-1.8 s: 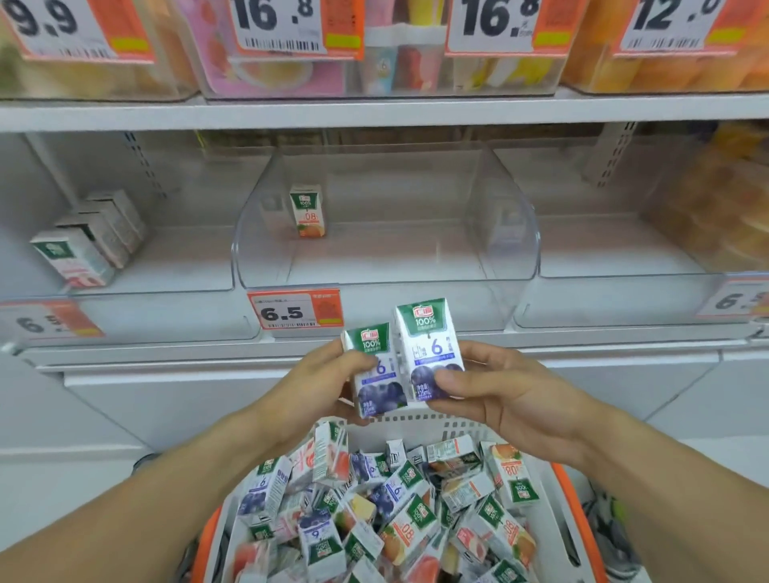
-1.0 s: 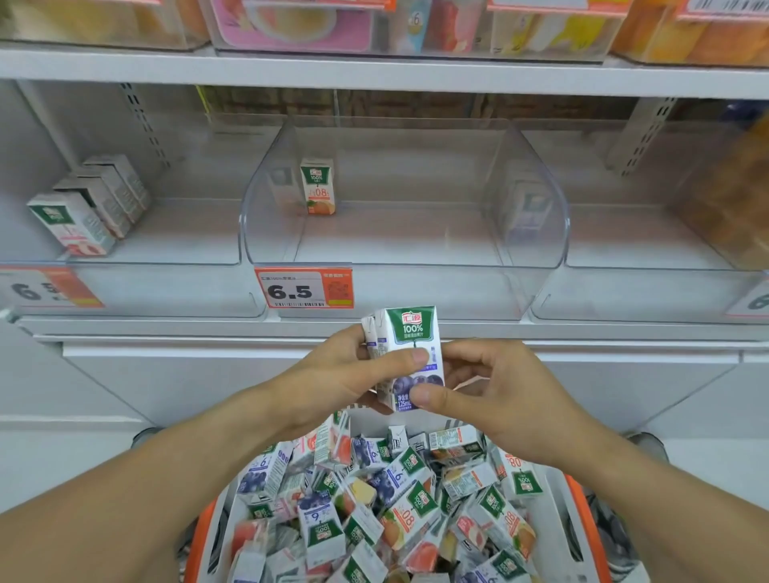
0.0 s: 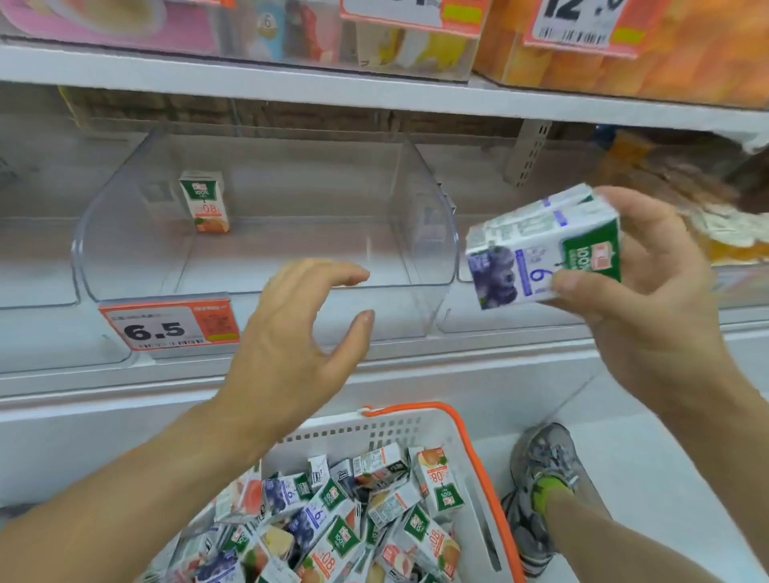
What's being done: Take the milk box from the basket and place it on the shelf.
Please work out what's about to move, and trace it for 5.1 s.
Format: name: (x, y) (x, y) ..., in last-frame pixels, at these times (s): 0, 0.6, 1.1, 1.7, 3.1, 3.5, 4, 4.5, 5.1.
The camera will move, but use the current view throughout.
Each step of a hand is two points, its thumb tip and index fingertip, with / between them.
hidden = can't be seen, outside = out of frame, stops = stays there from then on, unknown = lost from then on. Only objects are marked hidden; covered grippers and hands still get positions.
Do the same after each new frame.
purple grape juice carton: (529, 214) (436, 240) (436, 238) (441, 240) hidden hidden hidden hidden hidden
purple grape juice carton: (547, 258) (445, 252) stops
orange juice carton: (394, 502) (394, 502) (394, 502) (394, 502) (380, 471) (342, 447) (254, 421) (269, 434) (284, 453)
orange juice carton: (437, 481) (437, 481) (437, 481) (437, 481) (431, 471) (425, 440) (342, 416) (333, 435) (334, 458)
left hand: (370, 312)/(364, 279) (345, 293)/(352, 285) (346, 295)/(353, 287) (340, 294)/(351, 286) (391, 472)/(390, 448) (370, 426)/(376, 435) (278, 397)/(284, 391) (296, 412)/(296, 399) (318, 416)/(320, 428)
right hand: (557, 277)/(588, 204) (443, 260)/(438, 214) (437, 265)/(437, 209) (521, 218)/(507, 215) (433, 521)/(424, 427) (434, 421)/(414, 433) (319, 404)/(312, 424) (318, 433)/(319, 397) (317, 474)/(339, 403)

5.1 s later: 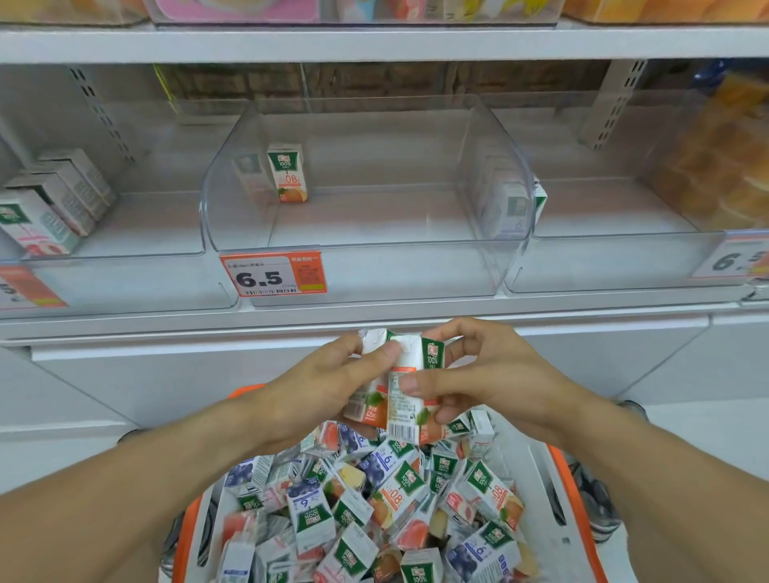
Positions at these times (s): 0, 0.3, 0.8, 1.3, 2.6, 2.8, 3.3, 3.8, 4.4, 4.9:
orange juice carton: (370, 382) (371, 377) (371, 361) (311, 304) (279, 173) stops
orange juice carton: (415, 388) (411, 391) (381, 406) (332, 355) (283, 195) stops
purple grape juice carton: (310, 513) (310, 513) (310, 513) (310, 513) (310, 513) (310, 513) (310, 513) (317, 528) (302, 476) (128, 359)
pink peach juice carton: (352, 510) (352, 510) (352, 510) (352, 510) (352, 510) (352, 510) (352, 510) (351, 542) (363, 489) (305, 404)
left hand: (401, 351)/(398, 368) (414, 408)/(405, 369) (385, 401)/(402, 371) (341, 379)/(344, 291) (258, 256)/(220, 208) (258, 256)/(222, 208) (290, 312)/(293, 310) (332, 554)/(339, 486) (287, 452)/(286, 458) (119, 307)/(157, 333)
right hand: (405, 394)/(417, 345) (398, 368)/(429, 354) (407, 398)/(388, 345) (342, 390)/(355, 270) (291, 200)/(280, 163) (285, 205)/(279, 159) (338, 343)/(348, 344) (338, 579)/(363, 536) (362, 495)/(361, 462) (301, 389)/(306, 353)

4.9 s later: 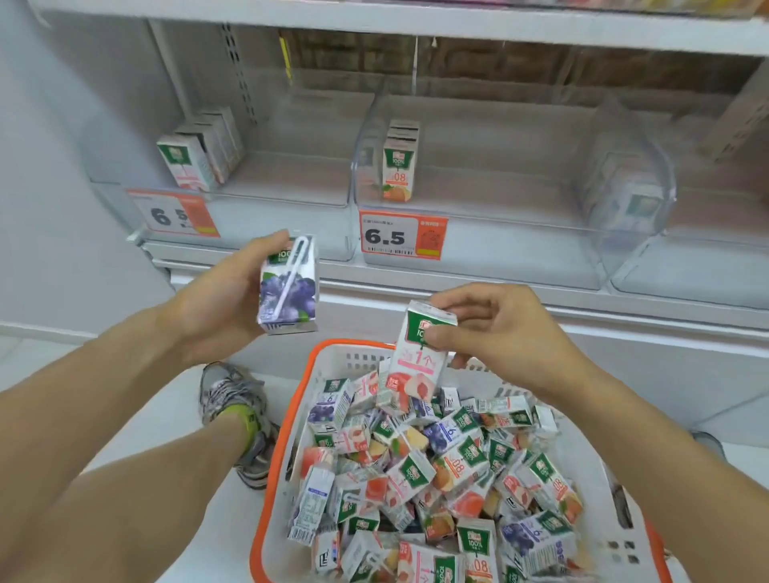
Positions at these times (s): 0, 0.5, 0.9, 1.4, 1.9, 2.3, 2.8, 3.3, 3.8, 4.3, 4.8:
purple grape juice carton: (288, 284) (122, 228) (86, 218) (164, 212) (537, 197) (761, 182) (660, 224) (654, 234) stops
pink peach juice carton: (421, 352) (203, 127) (160, 163) (171, 171) stops
orange juice carton: (458, 464) (458, 464) (458, 464) (458, 464) (458, 464) (458, 464) (458, 464) (458, 464) (465, 459) (480, 477) (481, 444)
orange juice carton: (552, 484) (552, 484) (552, 484) (552, 484) (552, 484) (552, 484) (552, 484) (552, 484) (531, 478) stops
left hand: (292, 238)/(314, 266) (86, 193)/(141, 205) (79, 185)/(114, 201) (189, 163)/(166, 188) (562, 223)/(520, 164) (539, 235)/(537, 222) (527, 229)/(535, 221) (543, 260)/(552, 253) (468, 473)/(459, 437) (477, 498)/(476, 455) (491, 456)/(466, 426)
right hand: (427, 336)/(431, 307) (214, 120)/(223, 97) (164, 163)/(164, 148) (177, 136)/(202, 173) (566, 179)/(557, 164) outside (649, 219)/(663, 197) (661, 295)/(664, 289) (539, 494)/(538, 445) (531, 484)/(534, 462) (538, 480)/(552, 475)

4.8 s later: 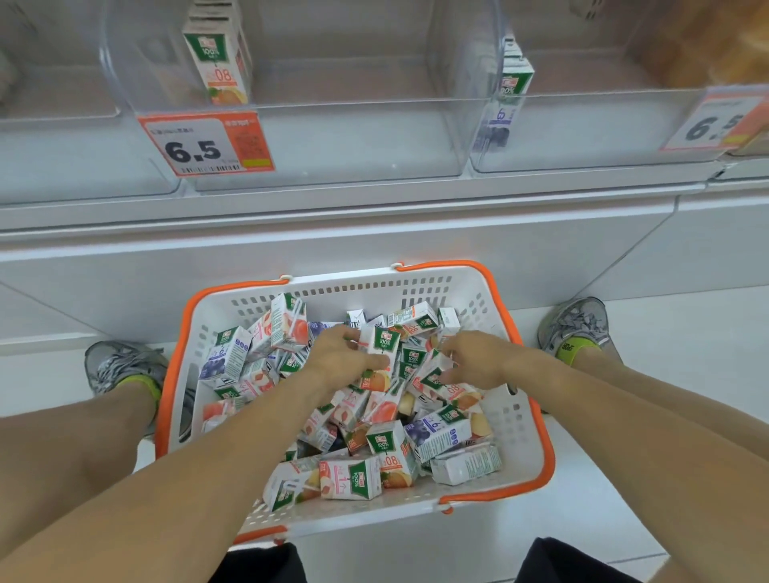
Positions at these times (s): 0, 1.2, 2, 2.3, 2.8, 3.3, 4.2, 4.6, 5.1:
orange juice carton: (380, 357) (251, 237) (148, 178) outside (191, 52) (199, 52) (204, 47) stops
orange juice carton: (433, 374) (295, 226) (204, 215) (189, 3) (203, 85) (210, 94) (200, 85) stops
pink peach juice carton: (316, 404) (316, 404) (316, 404) (316, 404) (316, 404) (316, 404) (316, 404) (311, 406) (305, 386)
left hand: (387, 366)/(365, 343) (265, 169)/(311, 200) (189, 206)/(208, 136) (97, 109)/(40, 28) (169, 119)/(109, 46) (172, 119)/(108, 44) (260, 379)/(265, 376) (219, 445)/(235, 417) (234, 417)/(234, 390)
right hand: (436, 375)/(449, 367) (313, 174)/(309, 209) (204, 182)/(214, 141) outside (203, 92)/(196, 37) (217, 114)/(214, 35) (327, 397)/(323, 378) (310, 410)/(312, 377) (304, 383)/(293, 352)

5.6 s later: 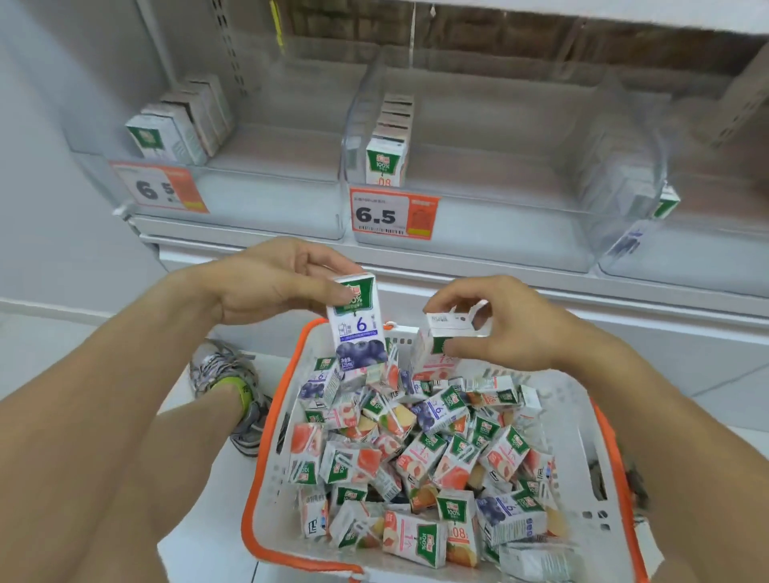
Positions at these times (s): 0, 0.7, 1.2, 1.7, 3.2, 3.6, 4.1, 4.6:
purple grape juice carton: (357, 328) (156, 229) (141, 225) (185, 213) (668, 214) (653, 228) (651, 238) (651, 238)
pink peach juice carton: (440, 344) (202, 99) (128, 137) (133, 150) stops
left hand: (349, 303)/(363, 284) (171, 203)/(167, 188) (159, 197)/(153, 185) (178, 166)/(183, 171) (536, 222)/(543, 211) (537, 220)/(546, 209) (527, 277)/(530, 277) (472, 490)/(459, 482)
right hand: (444, 348)/(428, 317) (226, 99)/(226, 59) (129, 148)/(134, 127) (214, 152)/(178, 133) (681, 201)/(697, 164) (686, 207)/(684, 226) (637, 286)/(629, 273) (512, 518)/(509, 481)

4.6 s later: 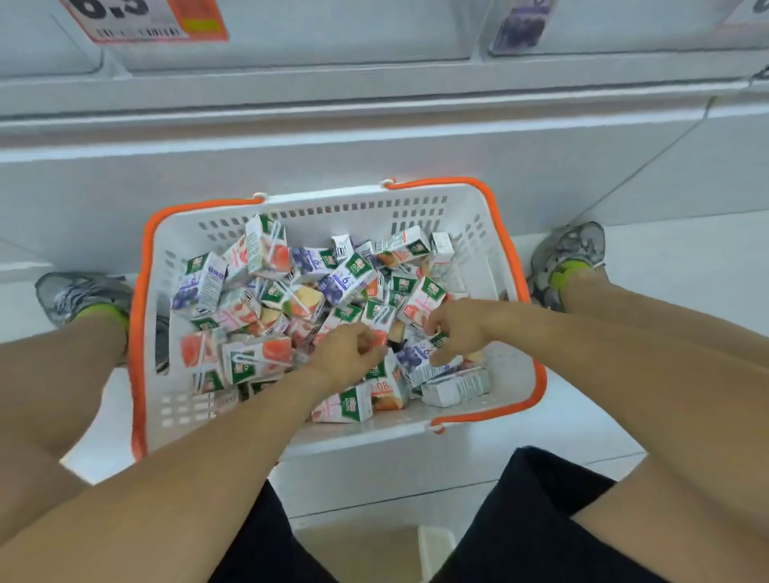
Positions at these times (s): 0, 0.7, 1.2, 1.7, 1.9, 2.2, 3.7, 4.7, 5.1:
orange juice carton: (383, 379) (379, 284) (287, 39) outside outside outside outside outside outside
purple grape juice carton: (425, 357) (447, 235) outside outside outside outside hidden hidden hidden
left hand: (389, 348)/(378, 344) (372, 249)/(373, 270) outside/(301, 88) outside outside outside outside outside (270, 250)/(270, 252)
right hand: (429, 361)/(427, 329) (459, 269)/(444, 220) (486, 68)/outside outside outside outside outside outside (329, 239)/(323, 239)

